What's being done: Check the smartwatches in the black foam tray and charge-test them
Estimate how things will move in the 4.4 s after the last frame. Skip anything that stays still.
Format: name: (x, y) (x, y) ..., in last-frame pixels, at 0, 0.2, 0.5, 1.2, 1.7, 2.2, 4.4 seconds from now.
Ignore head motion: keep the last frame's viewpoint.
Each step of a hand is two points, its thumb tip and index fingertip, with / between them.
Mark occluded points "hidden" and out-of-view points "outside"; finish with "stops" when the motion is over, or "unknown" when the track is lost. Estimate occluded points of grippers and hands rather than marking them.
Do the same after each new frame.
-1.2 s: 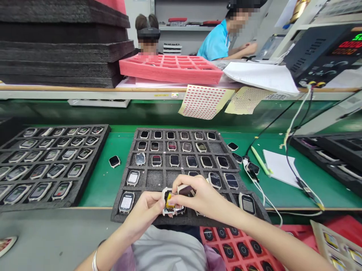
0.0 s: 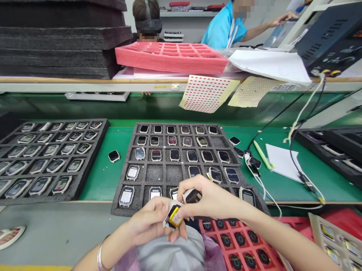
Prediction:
silver square smartwatch: (174, 216) (175, 218) (174, 213) (176, 212) (174, 204) (174, 204) (167, 191)
silver square smartwatch: (192, 196) (193, 200) (196, 199) (197, 197) (198, 197) (197, 198) (189, 183)
left hand: (170, 204)/(182, 218) (171, 205)/(183, 220) (168, 199)/(182, 213) (170, 199)/(185, 210) (168, 196)/(183, 205) (171, 200)/(182, 199) (162, 183)/(173, 186)
right hand: (177, 215)/(181, 208) (177, 218)/(182, 210) (182, 216)/(175, 201) (181, 205)/(173, 198) (180, 201)/(172, 189) (178, 202)/(181, 202) (181, 189)/(177, 174)

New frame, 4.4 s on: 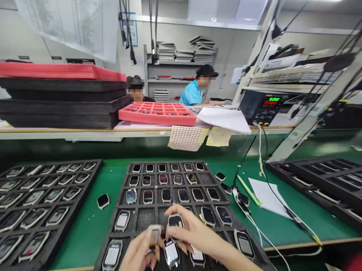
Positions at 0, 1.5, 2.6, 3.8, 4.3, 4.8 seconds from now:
silver square smartwatch: (154, 236) (149, 227) (150, 230) (152, 228) (152, 230) (150, 231)
left hand: (149, 226)/(160, 230) (156, 230)/(154, 210) (157, 232)/(155, 213) (160, 233)/(155, 211) (150, 229)/(154, 211) (151, 230)/(154, 213)
right hand: (167, 231)/(164, 214) (176, 219)/(167, 210) (174, 224)/(166, 210) (176, 218)/(166, 209) (175, 223)/(168, 205) (169, 235)/(167, 208)

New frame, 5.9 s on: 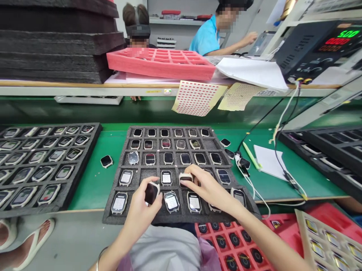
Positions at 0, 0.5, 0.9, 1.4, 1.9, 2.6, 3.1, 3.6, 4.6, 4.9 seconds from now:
silver square smartwatch: (152, 193) (154, 195) (157, 195) (158, 198) (158, 198) (155, 195) (153, 194) (156, 190) stops
silver square smartwatch: (186, 179) (184, 185) (185, 191) (183, 192) (184, 191) (186, 188) (186, 188) (184, 189) (184, 192) (185, 182)
left hand: (159, 193)/(158, 180) (162, 196)/(160, 175) (164, 197)/(162, 177) (164, 199)/(163, 183) (164, 199)/(163, 184) (161, 195)/(159, 181) (160, 193)/(156, 179) (165, 192)/(159, 175) (162, 192)/(163, 179) (161, 191)/(160, 179)
right hand: (183, 180)/(183, 179) (190, 185)/(180, 171) (190, 190)/(181, 179) (189, 191)/(181, 180) (189, 190)/(179, 180) (190, 189)/(182, 177) (189, 188)/(182, 177) (189, 188)/(179, 175) (181, 195)/(178, 174) (183, 192)/(179, 172)

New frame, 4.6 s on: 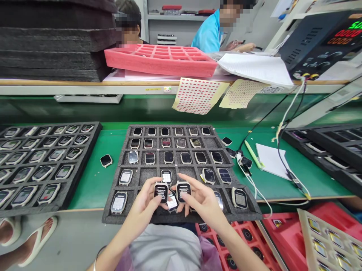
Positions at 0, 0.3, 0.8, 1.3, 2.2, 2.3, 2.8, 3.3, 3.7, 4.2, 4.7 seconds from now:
silver square smartwatch: (161, 193) (159, 191) (158, 189) (151, 177) (142, 180) stops
silver square smartwatch: (184, 192) (185, 182) stops
silver square smartwatch: (208, 175) (208, 175) (208, 175) (208, 175) (215, 182) (216, 183) (197, 209) (198, 215) (200, 220) (201, 227) (196, 219)
silver square smartwatch: (225, 175) (225, 175) (225, 175) (225, 175) (250, 190) (257, 193) (261, 269) (250, 256) (269, 249) (257, 243) (258, 247)
left hand: (162, 192)/(163, 179) (161, 191)/(160, 178) (160, 185)/(159, 177) (156, 185)/(152, 165) (218, 184)/(213, 179) (219, 187)/(212, 183) (194, 191)/(190, 182) unknown
right hand: (181, 195)/(178, 174) (184, 192)/(180, 172) (208, 167)/(208, 164) (222, 174)/(217, 171) (224, 185)/(226, 179) (227, 186)/(228, 181) (214, 228)/(196, 216) (195, 230)/(190, 215) (201, 215)/(198, 220) (198, 221)/(202, 215) (196, 216)/(198, 214)

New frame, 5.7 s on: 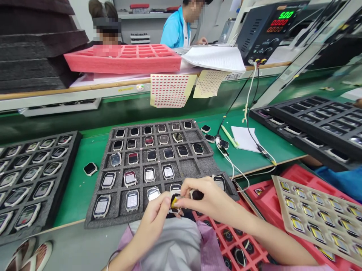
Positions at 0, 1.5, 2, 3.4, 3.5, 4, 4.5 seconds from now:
silver square smartwatch: (175, 201) (172, 197) (169, 194) (170, 205) (170, 205) (171, 210) (171, 208)
silver square smartwatch: (196, 195) (194, 191) (192, 197) (186, 204) (187, 206) (194, 209) (194, 207)
left hand: (172, 195)/(186, 205) (168, 193)/(180, 193) (166, 194)/(177, 191) (179, 201)/(178, 211) (180, 202)/(178, 211) (177, 208)/(175, 218) (180, 204)/(178, 214)
right hand: (176, 202)/(182, 199) (177, 194)/(173, 192) (173, 195)/(177, 190) (167, 215)/(179, 204) (168, 217)/(177, 204) (176, 216)/(172, 205) (178, 212)/(176, 206)

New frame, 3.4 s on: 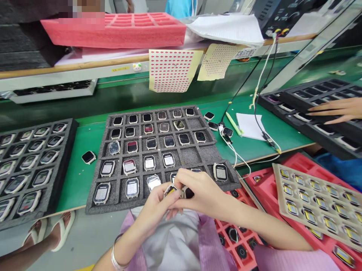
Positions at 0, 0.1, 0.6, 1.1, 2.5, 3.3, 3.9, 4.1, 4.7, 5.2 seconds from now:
silver square smartwatch: (172, 193) (171, 193) (172, 198) (173, 196) (160, 189) (163, 182) (164, 180) (165, 177) (165, 184) (169, 184)
silver square smartwatch: (188, 193) (189, 194) (197, 198) (197, 196) (190, 181) (187, 173) (188, 176) (188, 176) (191, 182) (193, 181)
left hand: (181, 189)/(180, 199) (182, 191)/(179, 199) (178, 197)/(177, 205) (182, 192)/(180, 202) (173, 193)/(164, 188) (164, 174)/(166, 168) (175, 178)/(168, 167) (175, 177)/(167, 164) (179, 182)/(168, 171) (183, 182)/(173, 170)
right hand: (169, 203)/(181, 192) (169, 205)/(179, 193) (178, 205)/(173, 194) (179, 200)/(178, 195) (186, 189)/(179, 167) (190, 174)/(182, 159) (195, 171)/(181, 162) (194, 174)/(182, 162) (198, 185)/(183, 170) (200, 181)/(186, 167)

